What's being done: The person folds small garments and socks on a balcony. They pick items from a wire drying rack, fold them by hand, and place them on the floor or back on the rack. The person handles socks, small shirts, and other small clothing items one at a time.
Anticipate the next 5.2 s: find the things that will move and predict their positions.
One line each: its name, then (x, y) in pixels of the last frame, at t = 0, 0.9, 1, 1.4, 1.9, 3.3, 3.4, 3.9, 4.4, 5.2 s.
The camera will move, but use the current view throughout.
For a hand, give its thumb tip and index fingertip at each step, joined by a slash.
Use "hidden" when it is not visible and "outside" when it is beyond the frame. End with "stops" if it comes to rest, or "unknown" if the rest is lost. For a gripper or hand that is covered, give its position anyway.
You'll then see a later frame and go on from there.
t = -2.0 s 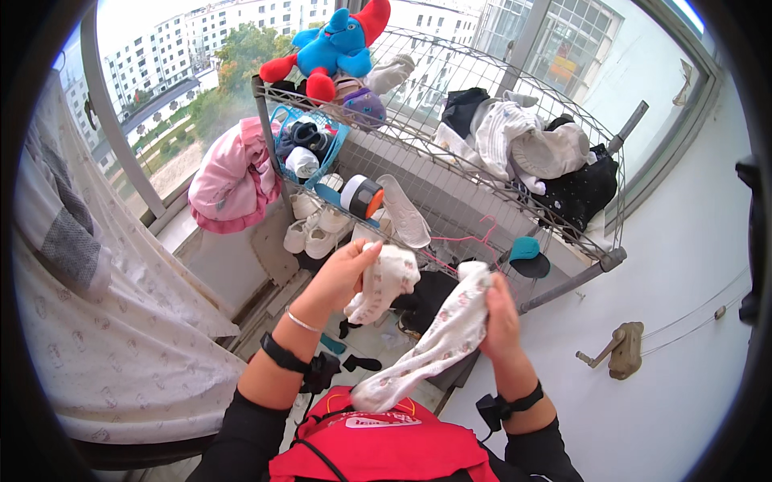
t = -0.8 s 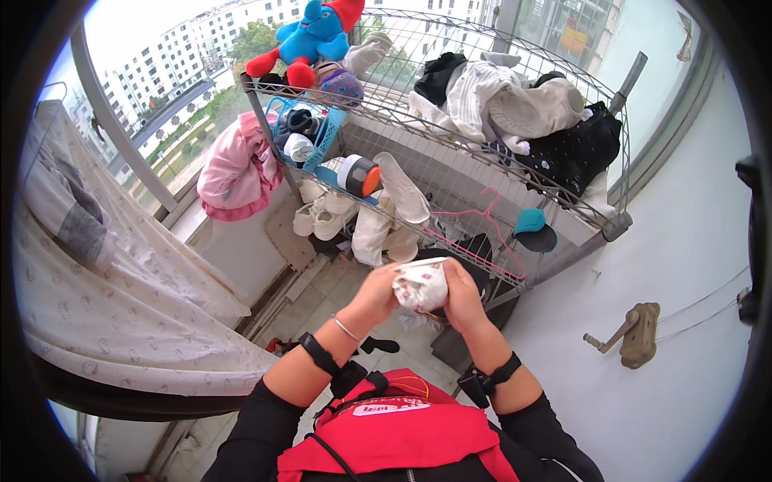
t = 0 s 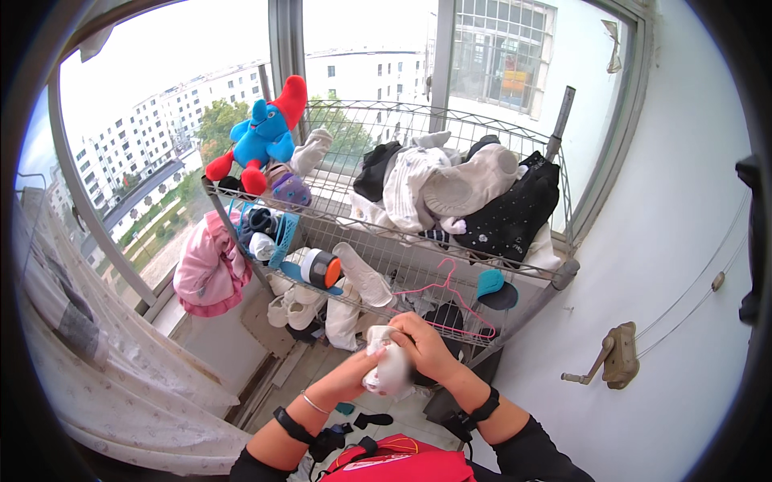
white floral-print sock pair: (386, 361) (315, 179) stops
white sock with embroidered flowers: hidden hidden hidden (361, 184) (366, 192) (369, 198) (369, 199) (371, 196) (372, 200) (374, 201)
plain white crew sock: hidden hidden hidden hidden hidden hidden hidden (453, 168) (421, 176) (419, 175)
bunch of white and beige socks: (434, 187) (434, 187) (437, 180) (491, 198) (459, 197) (431, 197) (428, 202) (430, 188) (434, 198) (434, 198)
left hand: (381, 345)/(397, 347) (370, 209)/(368, 179) (375, 214)/(368, 193) (338, 172)/(337, 179) (346, 182)/(340, 187) (353, 186)/(343, 189) (353, 186)/(343, 189) (354, 187)/(345, 188) (354, 192)/(346, 195) (355, 191)/(347, 198)
right hand: (393, 334)/(390, 326) (427, 209)/(424, 186) (408, 206)/(402, 183) (507, 213)/(502, 206) (457, 206)/(452, 188) (425, 222)/(426, 204) (422, 231)/(422, 204) (478, 151)/(465, 132) (450, 149)/(449, 133) (434, 192)/(439, 185)

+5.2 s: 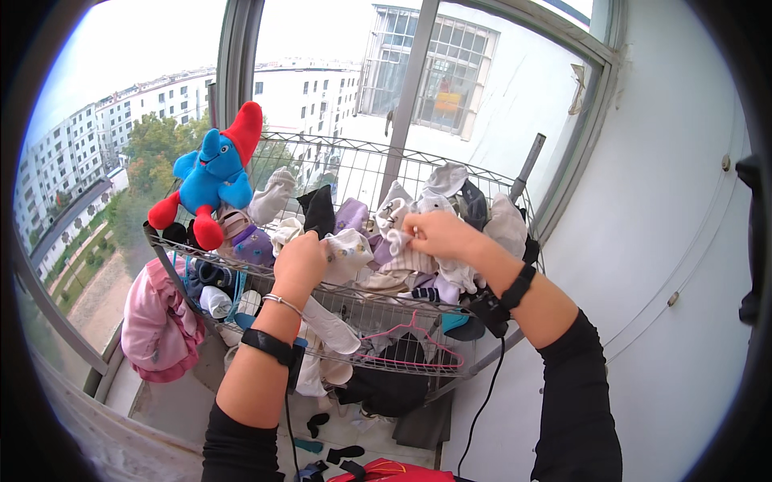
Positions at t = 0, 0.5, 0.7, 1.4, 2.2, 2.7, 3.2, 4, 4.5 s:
plain white crew sock: (396, 225) (486, 196) (502, 186) (507, 202) (481, 220) (463, 243) (359, 302) (377, 343) (383, 368)
white sock with black trim: hidden (526, 294) (526, 294) (526, 294) (526, 294) (526, 294) (538, 286) (421, 380) (440, 402)
bunch of white and beige socks: (422, 259) (445, 258) (441, 269) stops
left hand: (324, 242)/(313, 249) (322, 242)/(312, 250) (323, 241)/(311, 249) (325, 238)/(311, 252) (317, 239)/(304, 238) (482, 285)/(474, 273) (373, 268)/(379, 254) (410, 381)/(407, 354) (414, 406)/(414, 380)
right hand: (412, 243)/(415, 235) (512, 153)/(505, 156) (540, 134)/(527, 133) (539, 126)/(524, 132) (527, 164)/(500, 168) (523, 229)/(510, 233) (550, 287)/(546, 278) (450, 405)/(443, 382) (450, 405)/(449, 389)

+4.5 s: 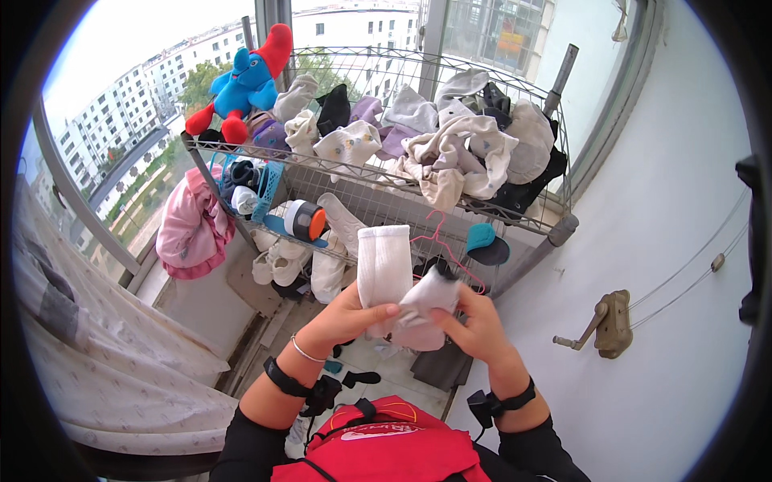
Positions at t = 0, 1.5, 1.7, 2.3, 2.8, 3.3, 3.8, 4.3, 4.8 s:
plain white crew sock: (384, 268) (584, 178) (571, 76) (510, 114) stops
white sock with black trim: (425, 308) (599, 151) (564, 52) hidden hidden hidden hidden hidden hidden
white bottle with orange lid: (304, 219) (304, 219) (304, 219) (304, 219) (309, 219) (313, 222) (397, 245) (426, 258) (454, 270)
white shoe insole: (341, 221) (341, 221) (341, 221) (341, 221) (351, 230) (438, 235) (474, 278) (461, 279) (459, 273)
left hand: (394, 306)/(404, 278) (265, 431)/(290, 421) outside/(256, 476) (342, 297)/(347, 271) (320, 237)/(284, 211) (319, 246)/(293, 207) (398, 253)/(377, 224) (429, 270)/(415, 248) (427, 277)/(447, 266)
right hand: (433, 314)/(438, 296) (656, 124)/(645, 115) (608, 56)/(600, 54) (423, 267)/(421, 262) (371, 259)/(370, 248) (453, 267)/(459, 252) (474, 295)/(482, 277) (450, 301)/(464, 284) (450, 308)/(458, 289)

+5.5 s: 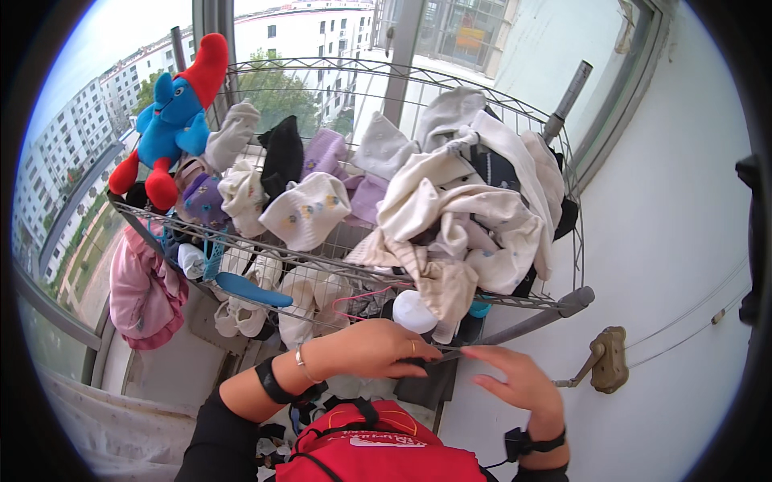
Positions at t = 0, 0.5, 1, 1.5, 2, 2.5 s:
white sock with embroidered flowers: (306, 210) (306, 210) (315, 218) (315, 219) (312, 223) (307, 227)
lilac socks: (346, 178) (346, 178) (353, 185) (439, 104) (342, 164) (342, 164)
bunch of white and beige socks: (452, 229) (452, 229) (468, 210) (480, 201) (456, 221) (455, 179)
left hand: (417, 374)/(438, 352) (251, 192)/(259, 179) (313, 216)/(293, 223) (309, 209)/(288, 214) (306, 207)/(285, 211) (306, 205)/(282, 209)
right hand: (477, 381)/(470, 351) (546, 283)/(532, 249) (395, 232)/(388, 217) (483, 78)/(481, 70) (494, 191)/(477, 171) (489, 153)/(475, 134)

